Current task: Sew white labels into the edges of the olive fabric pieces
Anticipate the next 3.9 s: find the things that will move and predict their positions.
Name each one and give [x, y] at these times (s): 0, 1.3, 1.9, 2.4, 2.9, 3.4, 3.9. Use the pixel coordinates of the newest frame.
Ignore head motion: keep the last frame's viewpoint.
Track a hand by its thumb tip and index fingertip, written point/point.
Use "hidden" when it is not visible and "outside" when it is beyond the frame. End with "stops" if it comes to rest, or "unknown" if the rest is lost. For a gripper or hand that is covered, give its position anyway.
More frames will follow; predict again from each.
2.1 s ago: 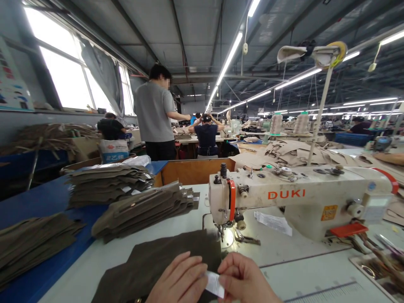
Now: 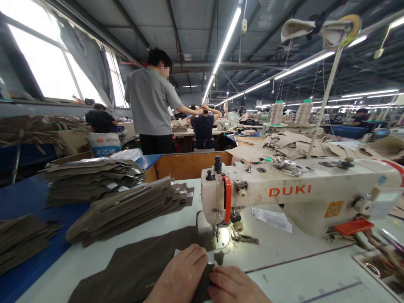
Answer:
olive fabric piece: [149, 264] [150, 260] [156, 253] [160, 246] stops
white label: [210, 258] [212, 249] [215, 245] [216, 240] [216, 238] [217, 238] hidden
left hand: [196, 264]/[208, 268] [204, 274]/[213, 252] [208, 269]/[216, 247] [210, 263]/[218, 242] [209, 262]/[218, 241] [209, 262]/[219, 242] [210, 252]/[217, 236]
right hand: outside/[208, 293] [220, 262]/[216, 260] [221, 255]/[218, 256] stops

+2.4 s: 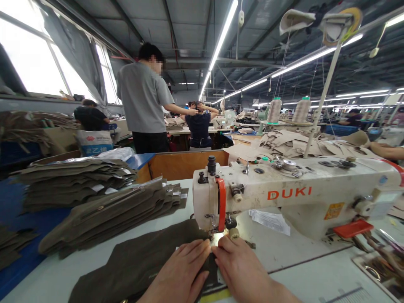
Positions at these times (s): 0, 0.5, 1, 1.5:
left hand: [204, 272]/[212, 249] [203, 271]/[213, 248] [203, 271]/[213, 248] [204, 260]/[212, 242]

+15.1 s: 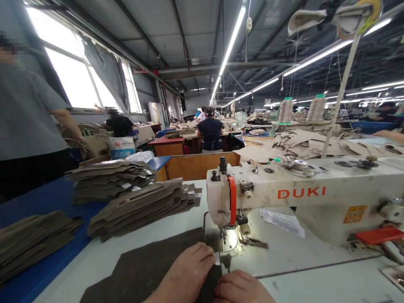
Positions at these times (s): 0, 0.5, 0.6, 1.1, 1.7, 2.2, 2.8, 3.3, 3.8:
olive fabric piece: [153, 266] [154, 265] [153, 265] [153, 265] [160, 257] [166, 247] [167, 245] [166, 247] [168, 241]
white label: [217, 258] [217, 258] [217, 258] [217, 258] [220, 252] [224, 243] [224, 241] hidden hidden
left hand: [209, 262]/[217, 268] [210, 267]/[218, 268] [211, 266]/[218, 269] [205, 274]/[217, 266] [210, 274]/[222, 255] [215, 264]/[226, 245] [217, 260]/[226, 243] [217, 261]/[227, 243] [218, 250]/[226, 236]

